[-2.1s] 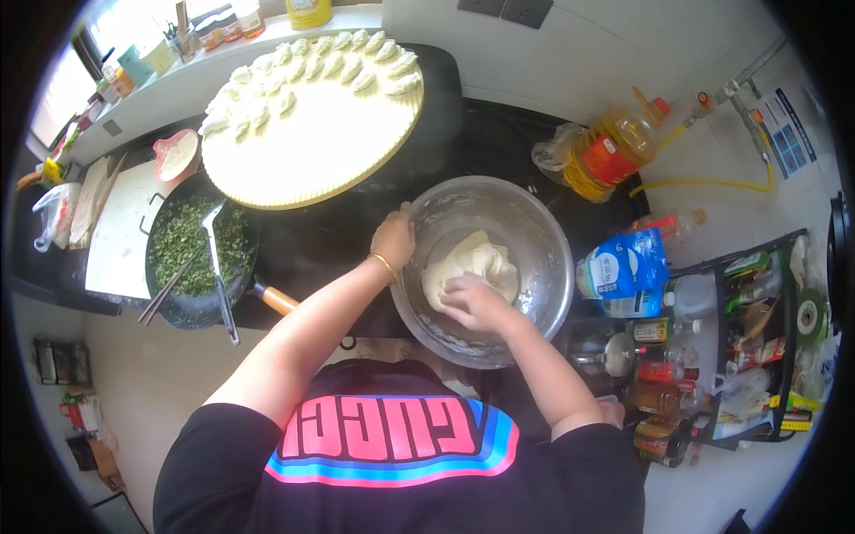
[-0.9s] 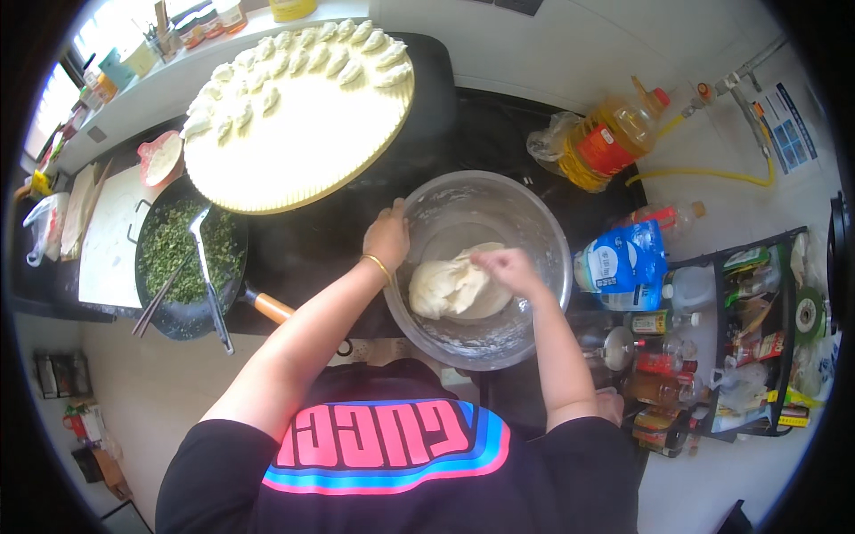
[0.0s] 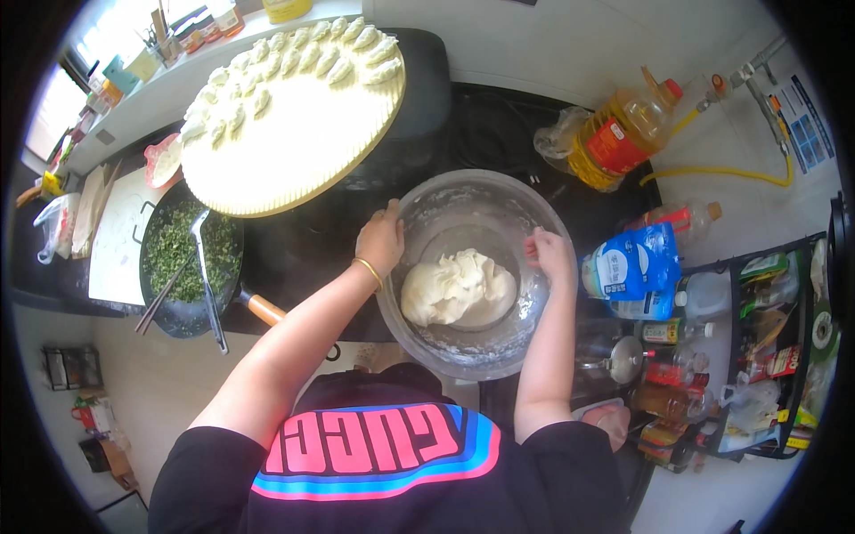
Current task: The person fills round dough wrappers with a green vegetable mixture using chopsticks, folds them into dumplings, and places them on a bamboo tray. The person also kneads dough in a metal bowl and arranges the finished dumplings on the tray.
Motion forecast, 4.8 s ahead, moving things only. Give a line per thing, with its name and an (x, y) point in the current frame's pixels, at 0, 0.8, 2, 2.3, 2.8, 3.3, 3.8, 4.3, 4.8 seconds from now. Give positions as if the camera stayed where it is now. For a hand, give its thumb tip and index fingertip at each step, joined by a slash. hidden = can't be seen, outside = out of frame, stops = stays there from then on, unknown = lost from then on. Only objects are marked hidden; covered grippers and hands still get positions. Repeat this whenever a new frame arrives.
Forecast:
large lump of dough: (457, 290) (434, 303) (436, 286) (451, 277) (470, 281) (475, 284) (483, 278) (477, 260) (452, 216)
left hand: (397, 222)/(393, 200) (388, 221)/(386, 201) (386, 220)/(384, 202) (385, 221)/(382, 202) (390, 223)/(387, 204) (432, 273)/(426, 221) (474, 293)/(466, 250) (458, 239)/(468, 233) (432, 190)/(457, 175)
right hand: (533, 230)/(525, 249) (467, 303)/(474, 308) (456, 299)/(437, 267) (479, 280)/(483, 244) (413, 301)/(411, 296) (483, 304)/(501, 277) (498, 279)/(529, 272) (462, 329)/(528, 280) (437, 302)/(493, 260)

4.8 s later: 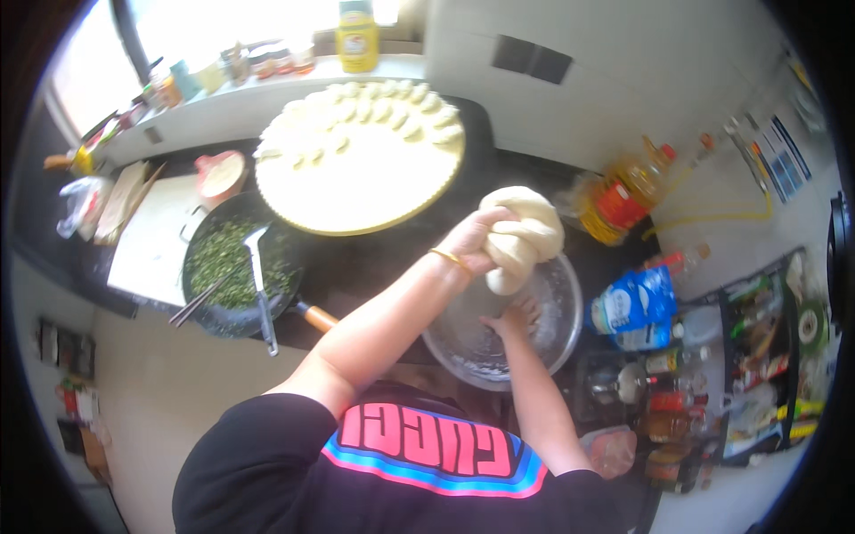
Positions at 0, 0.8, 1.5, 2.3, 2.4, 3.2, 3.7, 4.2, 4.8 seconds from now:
large lump of dough: (521, 235) (230, 397) (78, 389) (61, 335) (55, 321) (88, 245) (99, 235) (106, 220) (96, 218)
left hand: (512, 215)/(524, 210) (216, 272)/(235, 271) (52, 318)/(75, 321) (52, 335)/(69, 298) (49, 322)/(60, 287) (96, 245)/(100, 239) (102, 244)/(107, 232) (102, 228)/(106, 218) (89, 222)/(94, 212)
right hand: (480, 324)/(527, 292) (380, 345)/(283, 315) (81, 352)/(85, 350) (66, 310)/(76, 303) (62, 305)/(71, 300) (85, 267)/(97, 247) (99, 262)/(105, 241) (105, 240)/(110, 232) (103, 246)/(108, 224)

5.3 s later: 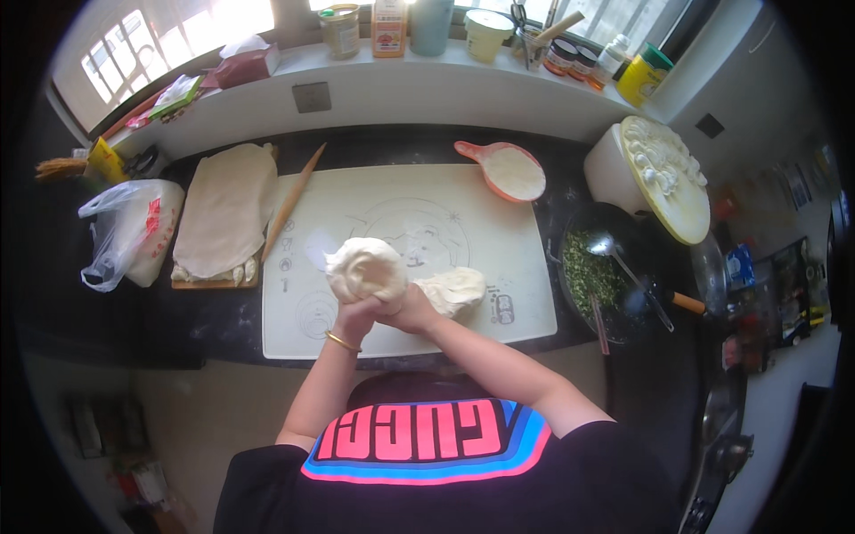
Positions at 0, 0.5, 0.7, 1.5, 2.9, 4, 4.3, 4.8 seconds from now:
large lump of dough: (374, 272) (358, 276) (352, 272) (438, 302) (457, 292) (457, 292) (449, 293) (463, 293)
small lump of dough: hidden hidden hidden (346, 272) (408, 248) (405, 245) (421, 239) (414, 232)
left hand: (378, 299)/(372, 263) (352, 303)/(358, 268) (345, 289)/(349, 256) (348, 294)/(357, 260) (405, 238)/(418, 212) (427, 259)/(436, 238) (431, 240)/(435, 215) (459, 276)/(453, 268)
right hand: (371, 314)/(374, 291) (377, 305)/(384, 296) (386, 336)/(367, 268) (400, 273)/(396, 262) (497, 259)/(522, 246) (454, 235)/(459, 231) (462, 283)/(468, 266) (485, 277)/(479, 275)

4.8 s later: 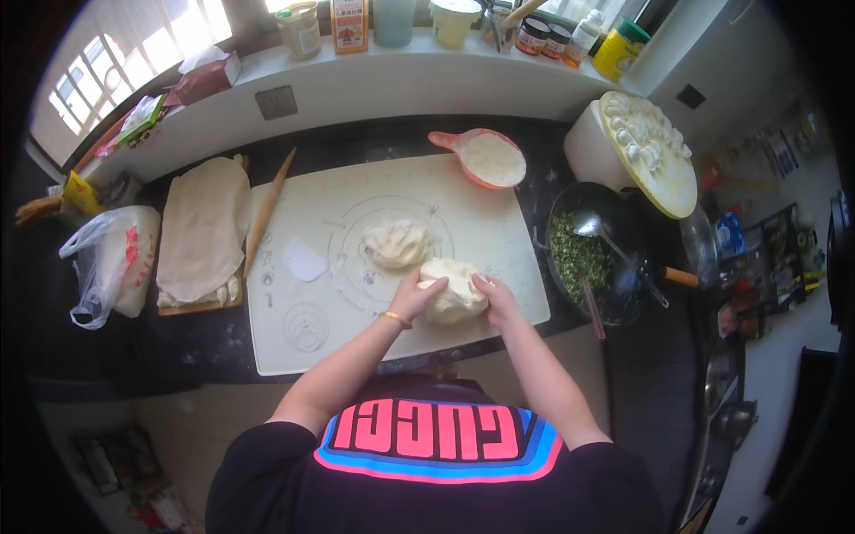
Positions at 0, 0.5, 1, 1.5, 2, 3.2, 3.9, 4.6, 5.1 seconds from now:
large lump of dough: (452, 291) (445, 287) (427, 281) (426, 288) (441, 309) (428, 262) (444, 312) (589, 316) (691, 390)
left hand: (445, 280)/(437, 270) (447, 292)/(432, 243) (440, 309)/(440, 266) (412, 284)/(398, 266) (417, 316)/(415, 269) (427, 268)/(397, 240) (443, 339)/(437, 279) (627, 381)/(657, 310) (729, 390)/(747, 356)
right hand: (471, 276)/(466, 273) (476, 253)/(478, 251) (448, 277)/(456, 249) (445, 267)/(451, 261) (472, 308)/(465, 303) (465, 235)/(454, 246) (480, 291)/(442, 281) (655, 333)/(630, 282) (732, 411)/(732, 381)

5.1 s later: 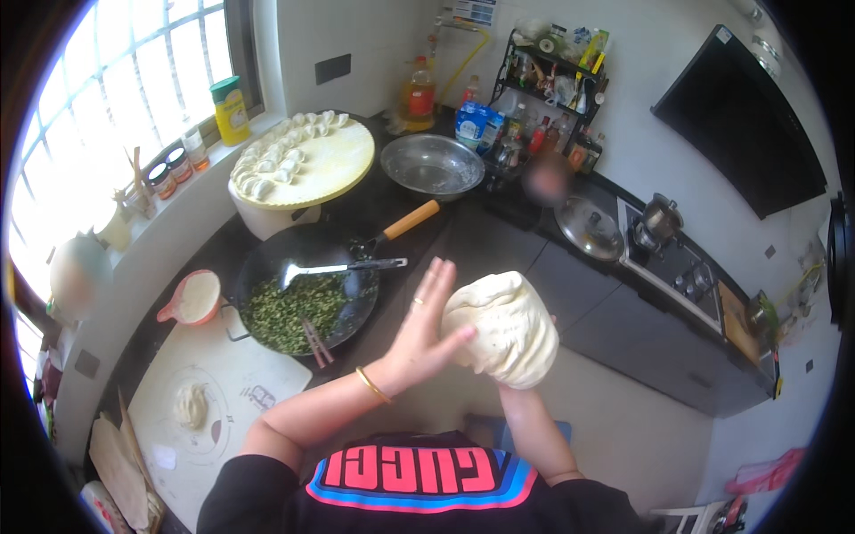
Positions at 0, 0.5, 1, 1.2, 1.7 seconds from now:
large lump of dough: (501, 328) (522, 195) (449, 117) (450, 121) (448, 145)
left hand: (470, 330)/(450, 266) (511, 218)/(534, 175) (446, 117)/(442, 110) (447, 120)/(444, 116) (444, 137)/(435, 140)
right hand: (558, 317)/(511, 289) (559, 188)/(522, 178) (481, 95)/(466, 119) (472, 118)/(464, 137) (463, 127)/(458, 142)

